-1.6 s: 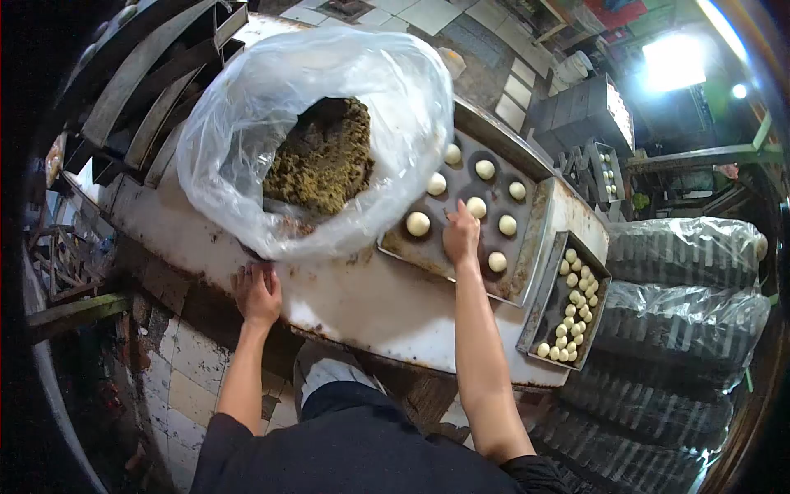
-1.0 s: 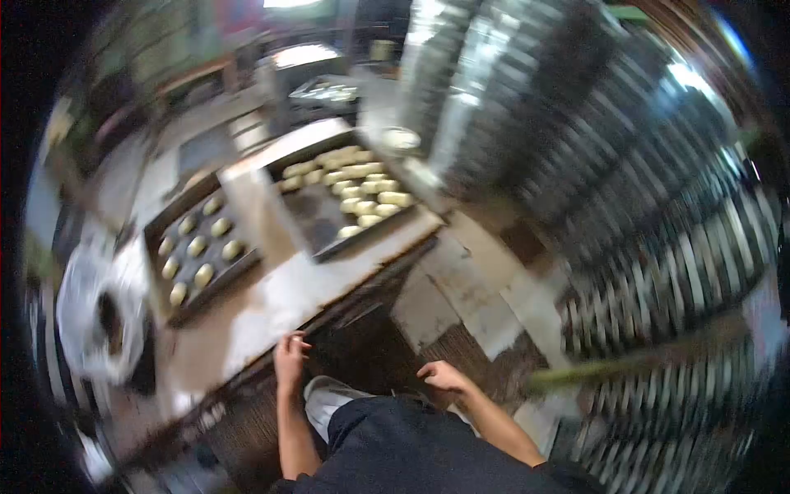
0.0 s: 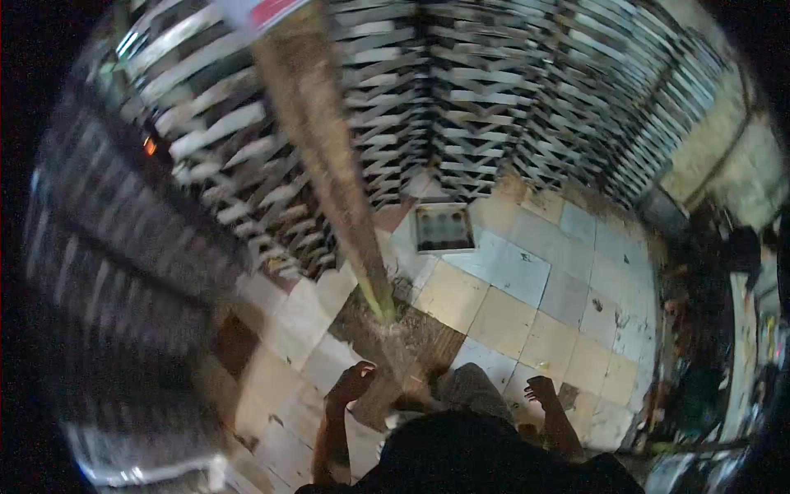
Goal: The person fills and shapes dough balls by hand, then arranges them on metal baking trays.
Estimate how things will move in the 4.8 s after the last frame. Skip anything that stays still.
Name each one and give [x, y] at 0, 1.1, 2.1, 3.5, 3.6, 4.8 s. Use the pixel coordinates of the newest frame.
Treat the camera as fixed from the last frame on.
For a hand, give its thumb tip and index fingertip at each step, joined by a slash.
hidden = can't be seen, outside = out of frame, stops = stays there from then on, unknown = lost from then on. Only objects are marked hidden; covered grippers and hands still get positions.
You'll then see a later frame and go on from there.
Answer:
square metal baking tray: [443, 227] [443, 227] [441, 227] [480, 292] [479, 325] outside
left hand: [371, 374]/[371, 369] [428, 218]/[424, 225] [506, 248]/[503, 254] [544, 303]/[540, 309] [551, 307]/[544, 308] unknown
right hand: [531, 381]/[525, 385] [500, 188]/[498, 194] [474, 246]/[481, 250] [474, 267]/[475, 267] [475, 292]/[475, 293] outside

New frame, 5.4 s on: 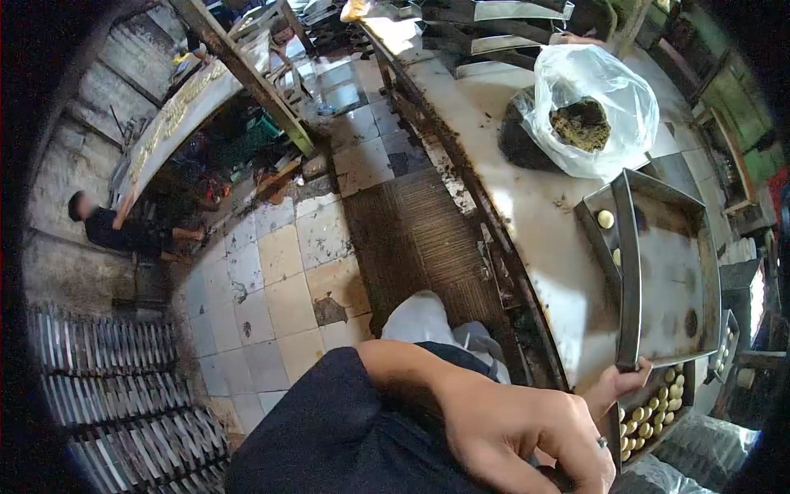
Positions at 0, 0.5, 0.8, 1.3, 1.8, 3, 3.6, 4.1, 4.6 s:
square metal baking tray: [667, 272] [662, 251] [652, 247] [653, 238] stops
pale dough ball: hidden hidden hidden hidden [638, 432] [512, 135] [489, 127] [547, 178] [633, 365]
lump of green-brown filling: hidden hidden hidden hidden hidden hidden hidden [586, 126] [629, 362]
left hand: outside [513, 141]/[532, 157] [521, 112]/[537, 118] [593, 273]/[592, 279] [616, 380]/[612, 369] [510, 150]/[513, 155] [497, 143]/[500, 143] [553, 184]/[559, 184] [628, 347]/[630, 357]
right hand: [643, 364]/[638, 367] [627, 289]/[627, 289] [612, 286]/[608, 292] [625, 275]/[611, 277] [634, 426]/[628, 429] [605, 135]/[604, 129] [578, 132]/[581, 130] [593, 127]/[587, 124] [635, 375]/[642, 369]

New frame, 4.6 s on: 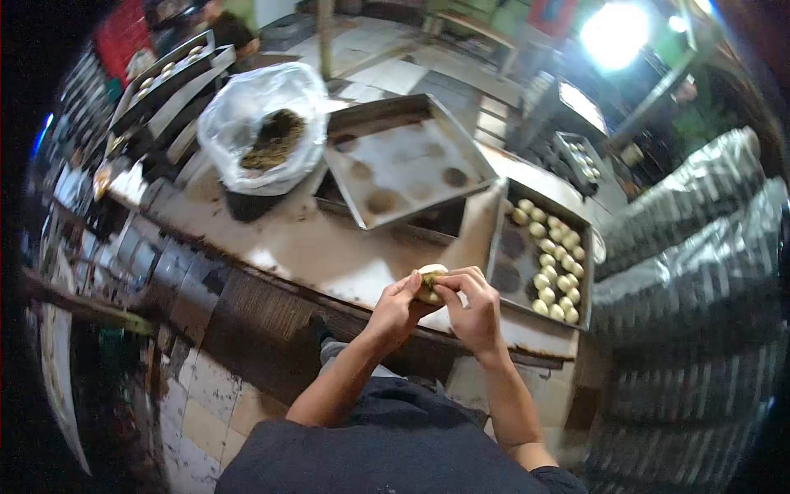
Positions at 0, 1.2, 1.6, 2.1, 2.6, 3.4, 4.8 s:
pale dough ball: [430, 282] [472, 277] hidden hidden hidden [456, 174] [456, 174]
pale dough ball: [547, 295] [547, 295] [547, 295] [547, 295] [547, 295] [547, 295] [273, 305]
left hand: [414, 272]/[435, 274] [521, 305]/[523, 291] [432, 292]/[433, 285] [339, 250]/[346, 247] [339, 233]/[350, 233] [367, 295]/[364, 288] [233, 274]/[244, 270]
right hand: [441, 287]/[441, 276] [517, 316]/[518, 306] [425, 296]/[416, 290] [427, 278]/[432, 274] [431, 277]/[438, 274] [447, 222]/[446, 213] [269, 152]/[268, 151]

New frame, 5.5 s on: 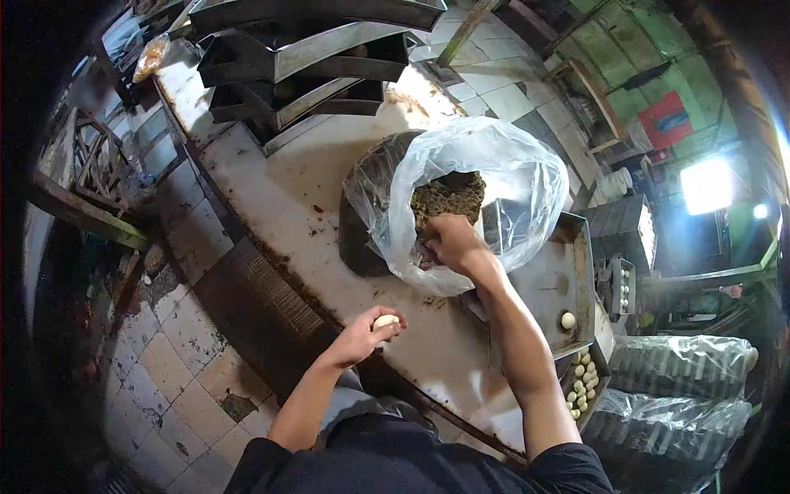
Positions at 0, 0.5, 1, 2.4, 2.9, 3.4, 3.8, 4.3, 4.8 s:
pale dough ball: [386, 324] [427, 340] [496, 432] hidden hidden hidden [516, 400] [541, 329] [541, 329]
lump of green-brown filling: [427, 235] [446, 349] [516, 469] hidden hidden hidden hidden hidden hidden
left hand: [399, 326]/[401, 320] [449, 370]/[457, 356] [509, 459]/[518, 456] [518, 465]/[514, 461] [468, 387]/[469, 377] [458, 368]/[463, 354] [461, 367]/[464, 355] [464, 379]/[465, 370] [562, 429]/[561, 418]
right hand: [433, 240]/[435, 230] [466, 347]/[456, 336] [524, 482]/[527, 476] [510, 460]/[504, 456] [496, 407]/[502, 404] [513, 393]/[518, 394] [531, 396]/[531, 393] [533, 409]/[539, 400] [574, 485]/[576, 480]

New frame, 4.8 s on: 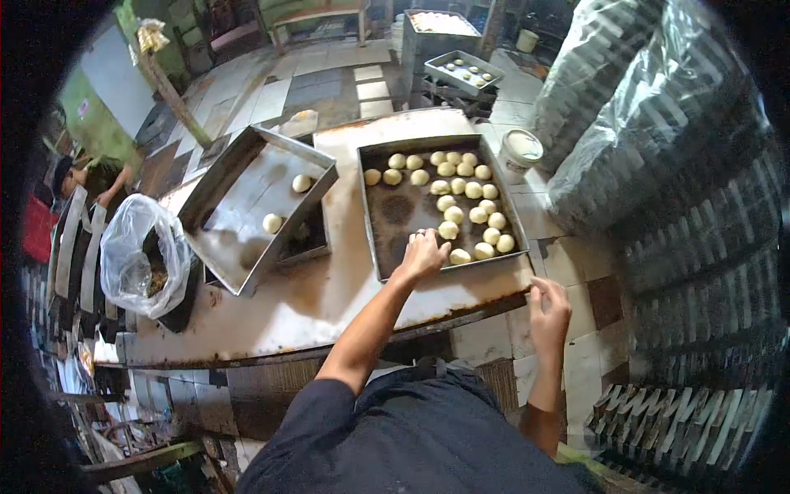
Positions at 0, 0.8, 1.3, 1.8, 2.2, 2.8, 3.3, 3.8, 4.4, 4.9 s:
pale dough ball: [448, 230] [290, 310] [177, 376] [167, 345] [168, 317] [274, 329] [387, 331] [352, 343] [344, 321] [340, 311]
lump of green-brown filling: hidden hidden hidden hidden [139, 289] [260, 333] hidden hidden hidden hidden
left hand: [446, 247]/[434, 238] [292, 303]/[291, 294] [166, 373]/[172, 373] [159, 342]/[166, 342] [158, 318]/[165, 311] [260, 332]/[268, 317] [388, 334]/[389, 312] [331, 346]/[349, 341] [276, 334]/[271, 320] [266, 320]/[263, 315]
right hand: [534, 291]/[532, 281] [364, 267]/[360, 264] [143, 294]/[143, 288] [159, 289]/[158, 287] [138, 285]/[138, 284] [269, 347]/[248, 314] [410, 365]/[409, 341] [354, 369]/[351, 349] [311, 318]/[312, 309] [330, 304]/[326, 295]

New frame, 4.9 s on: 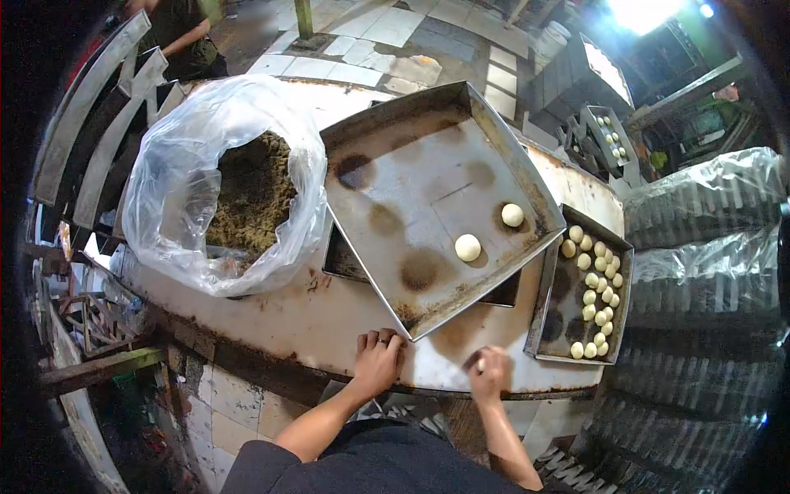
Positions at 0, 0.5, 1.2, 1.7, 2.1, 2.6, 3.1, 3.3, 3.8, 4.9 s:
pale dough ball: [480, 364] [467, 334] [436, 264] [420, 267] [421, 274] stops
pale dough ball: [576, 351] [576, 351] [576, 351] [576, 351] [567, 341] [551, 326] [443, 368] [293, 353] [222, 330] [534, 444]
lump of green-brown filling: hidden hidden hidden hidden hidden hidden hidden hidden [246, 253] [542, 469]
left hand: [400, 351]/[397, 342] [400, 349]/[399, 340] [400, 396]/[398, 386] [435, 294]/[420, 270] [465, 318]/[457, 289] [543, 376]/[537, 368] [443, 382]/[444, 366] [280, 366]/[293, 353] [194, 334]/[206, 333] [547, 478]/[548, 451]
right hand: [478, 358]/[481, 349] [494, 347]/[498, 340] [459, 310]/[463, 286] [525, 372]/[527, 361] [589, 349]/[590, 343] [565, 340]/[569, 337] [453, 406]/[448, 386] [285, 358]/[285, 345] [242, 248]/[244, 241] [546, 473]/[556, 455]

